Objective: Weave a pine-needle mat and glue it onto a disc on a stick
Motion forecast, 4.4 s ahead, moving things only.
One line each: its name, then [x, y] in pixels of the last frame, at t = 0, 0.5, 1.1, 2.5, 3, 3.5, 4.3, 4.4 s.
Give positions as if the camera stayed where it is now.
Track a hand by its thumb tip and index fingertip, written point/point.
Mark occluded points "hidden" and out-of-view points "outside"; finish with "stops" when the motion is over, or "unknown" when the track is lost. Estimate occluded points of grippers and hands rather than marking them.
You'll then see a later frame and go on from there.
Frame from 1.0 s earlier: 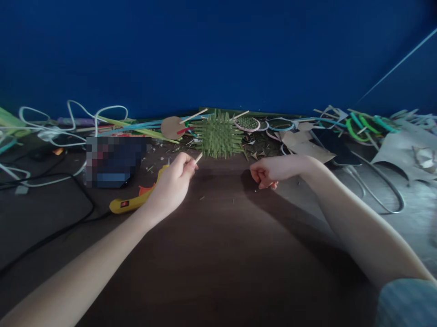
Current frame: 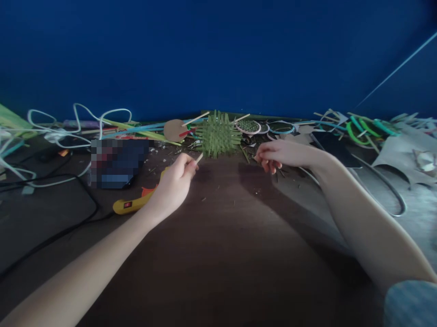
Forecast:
green woven pine-needle disc on a stick: [218, 135] [217, 137] [211, 135] [177, 111] [180, 108] [201, 113] [183, 114] [185, 115]
black-handled scissors: hidden hidden [246, 141] [242, 127] [215, 150] [218, 154] [229, 148] [226, 150]
left hand: [195, 163]/[194, 171] [194, 164]/[193, 172] [190, 162]/[191, 170] [179, 149]/[179, 156] [188, 149]/[186, 156] [199, 156]/[197, 163] [188, 154]/[191, 158] [189, 156]/[195, 157]
right hand: [261, 162]/[259, 165] [279, 140]/[280, 145] [252, 148]/[244, 141] [258, 132]/[252, 126] [230, 154]/[227, 146] [218, 154]/[217, 159] [222, 157]/[227, 171] [221, 161]/[225, 175]

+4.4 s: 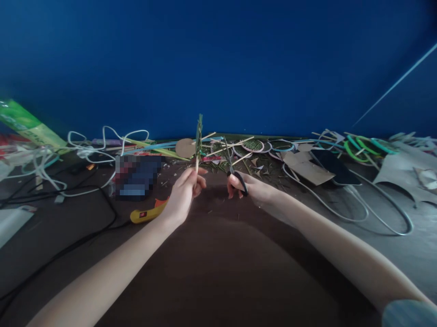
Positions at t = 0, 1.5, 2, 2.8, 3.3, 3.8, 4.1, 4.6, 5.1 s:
green woven pine-needle disc on a stick: [199, 139] [208, 150] [207, 151] [207, 154] [211, 155] [212, 154] [216, 154] [218, 153] [220, 152]
black-handled scissors: [231, 167] [229, 167] [229, 167] [228, 166] [233, 167] [233, 164] [236, 159] [238, 157] [241, 156]
left hand: [200, 172]/[205, 173] [216, 184]/[217, 187] [216, 186]/[216, 188] [218, 187]/[218, 190] [219, 189]/[219, 193] [218, 187]/[219, 192] [220, 188]/[220, 192] [217, 186]/[218, 190] [214, 184]/[215, 189]
right hand: [227, 177]/[231, 189] [228, 182]/[228, 187] [228, 182]/[230, 188] [220, 182]/[233, 189] [228, 177]/[236, 188] [227, 176]/[240, 185] [233, 172]/[241, 183] [233, 170]/[244, 180] [237, 166]/[250, 176]

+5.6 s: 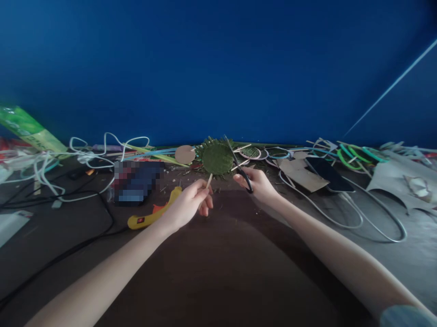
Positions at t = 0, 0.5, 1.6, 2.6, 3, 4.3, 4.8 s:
green woven pine-needle disc on a stick: [217, 159] [219, 161] [219, 163] [220, 165] [220, 167] [218, 175] [217, 175]
black-handled scissors: [238, 164] [239, 164] [239, 166] [239, 168] [239, 169] [237, 175] [237, 175]
left hand: [209, 188]/[210, 194] [208, 191]/[209, 196] [199, 184]/[201, 192] [197, 183]/[198, 192] [196, 183]/[198, 192] [190, 181]/[191, 191] [187, 179]/[191, 184]
right hand: [232, 174]/[247, 182] [233, 174]/[245, 183] [234, 176]/[246, 183] [233, 178]/[246, 184] [234, 179]/[246, 185] [233, 184]/[247, 188] [235, 184]/[248, 188]

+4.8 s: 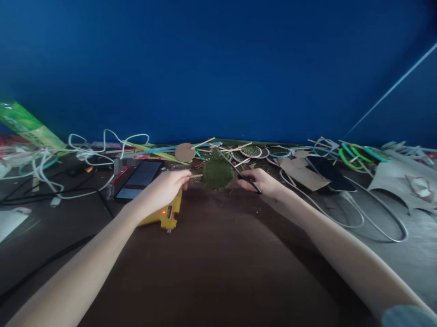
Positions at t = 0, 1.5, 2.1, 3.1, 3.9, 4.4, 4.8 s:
green woven pine-needle disc on a stick: [217, 173] [217, 183] [218, 185] [217, 192] [217, 195] [215, 196] [217, 191]
black-handled scissors: [238, 174] [235, 178] [234, 180] [233, 184] stops
right hand: [235, 182]/[249, 186] [235, 188]/[248, 192] [234, 192]/[245, 195] [235, 196]/[247, 198] [234, 199]/[247, 200] [233, 198]/[246, 201] [232, 200]/[242, 201]

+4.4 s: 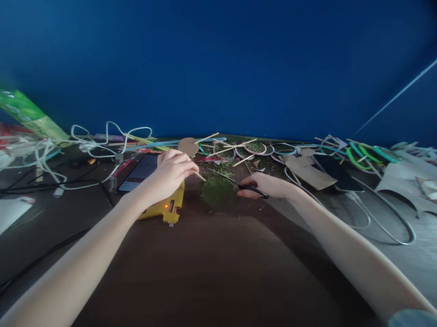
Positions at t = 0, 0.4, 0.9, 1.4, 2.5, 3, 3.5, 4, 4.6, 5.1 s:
green woven pine-needle disc on a stick: [218, 192] [220, 186] [214, 176] [219, 179] [204, 166] [212, 178] [212, 178] [212, 180] [212, 181] [209, 181]
black-handled scissors: [234, 182] [234, 179] [250, 157] [246, 160] [241, 164] [232, 179] stops
left hand: [194, 171]/[197, 176] [193, 167]/[194, 173] [185, 160]/[189, 165] [191, 163]/[194, 168] [199, 164]/[199, 162] [209, 175]/[211, 168] [209, 176]/[211, 169] [207, 175]/[209, 166] [210, 177]/[210, 170] [207, 176]/[206, 166]
right hand: [237, 194]/[250, 197] [236, 195]/[246, 197] [241, 175]/[243, 176] [233, 178]/[235, 176] [234, 178]/[241, 183] [226, 191]/[234, 194] [225, 190]/[234, 193] [226, 190]/[241, 193] stops

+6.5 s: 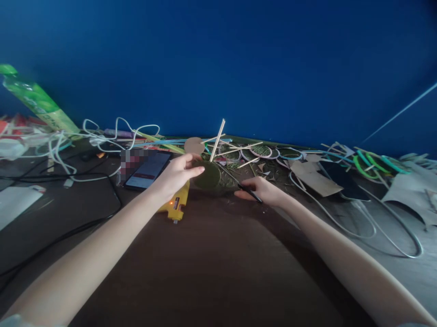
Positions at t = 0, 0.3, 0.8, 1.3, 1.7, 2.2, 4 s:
green woven pine-needle disc on a stick: [206, 175] [206, 177] [205, 176] [204, 176] [204, 175] [208, 170] [224, 177]
black-handled scissors: [237, 182] [237, 182] [237, 182] [238, 183] [238, 182] [248, 165] [253, 166]
left hand: [206, 169]/[204, 163] [206, 169]/[204, 163] [205, 169]/[204, 162] [205, 169]/[204, 162] [205, 169]/[204, 162] [205, 173]/[206, 166] [223, 179]/[223, 175]
right hand: [234, 196]/[252, 195] [234, 196]/[251, 197] [234, 196]/[251, 197] [234, 194]/[252, 197] [234, 195]/[253, 197] [241, 174]/[248, 190] [234, 181]/[237, 181]

